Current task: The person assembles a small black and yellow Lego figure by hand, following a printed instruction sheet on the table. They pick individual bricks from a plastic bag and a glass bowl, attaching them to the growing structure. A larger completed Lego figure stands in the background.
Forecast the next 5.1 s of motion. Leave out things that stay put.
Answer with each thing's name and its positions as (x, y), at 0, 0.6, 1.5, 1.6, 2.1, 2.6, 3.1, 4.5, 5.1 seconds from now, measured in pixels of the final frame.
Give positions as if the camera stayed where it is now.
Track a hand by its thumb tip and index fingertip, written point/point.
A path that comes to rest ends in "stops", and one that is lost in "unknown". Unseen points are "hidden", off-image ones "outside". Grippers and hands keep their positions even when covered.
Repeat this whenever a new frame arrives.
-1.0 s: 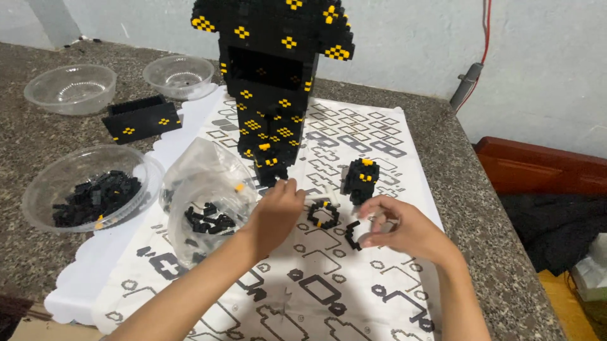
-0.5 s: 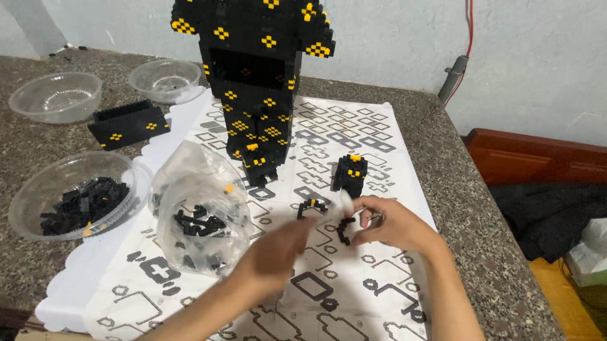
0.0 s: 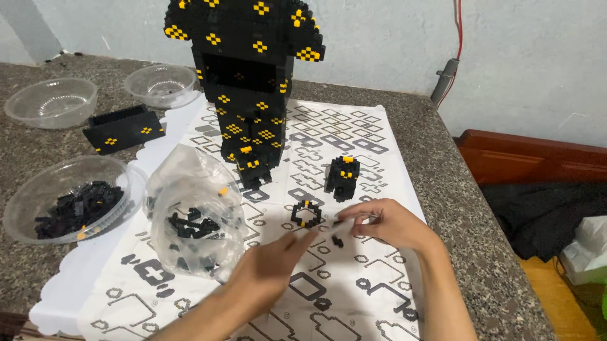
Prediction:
small white plastic hammer: (335, 227) (331, 202) (335, 227) (326, 245) (328, 224) (327, 242) (307, 180) hidden hidden
curved black brick piece: (337, 235) (333, 233) (332, 237) (334, 230) (332, 232) (333, 230) (336, 233) (342, 192) (340, 192)
left hand: (305, 247)/(307, 254) (285, 252)/(310, 217) (286, 270)/(315, 232) (266, 282)/(307, 243) (291, 262)/(313, 225) (277, 268)/(313, 239) (270, 203)/(289, 189) (334, 210)/(336, 194) (333, 211)/(337, 197)
right hand: (353, 232)/(338, 219) (351, 230)/(338, 222) (353, 233)/(337, 222) (352, 231)/(339, 221) (355, 229)/(340, 221) (356, 228)/(340, 221) (346, 229)/(337, 214) (346, 204)/(347, 180) (344, 214)/(344, 180)

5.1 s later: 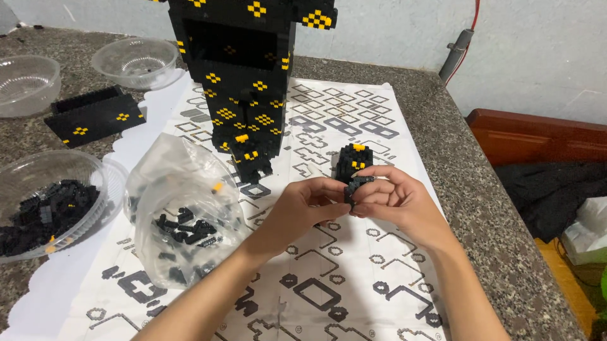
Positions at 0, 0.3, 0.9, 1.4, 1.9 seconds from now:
right hand: (359, 213)/(358, 173) (362, 207)/(359, 171) (378, 181)/(372, 172) (381, 187)/(371, 176) (378, 193)/(370, 183)

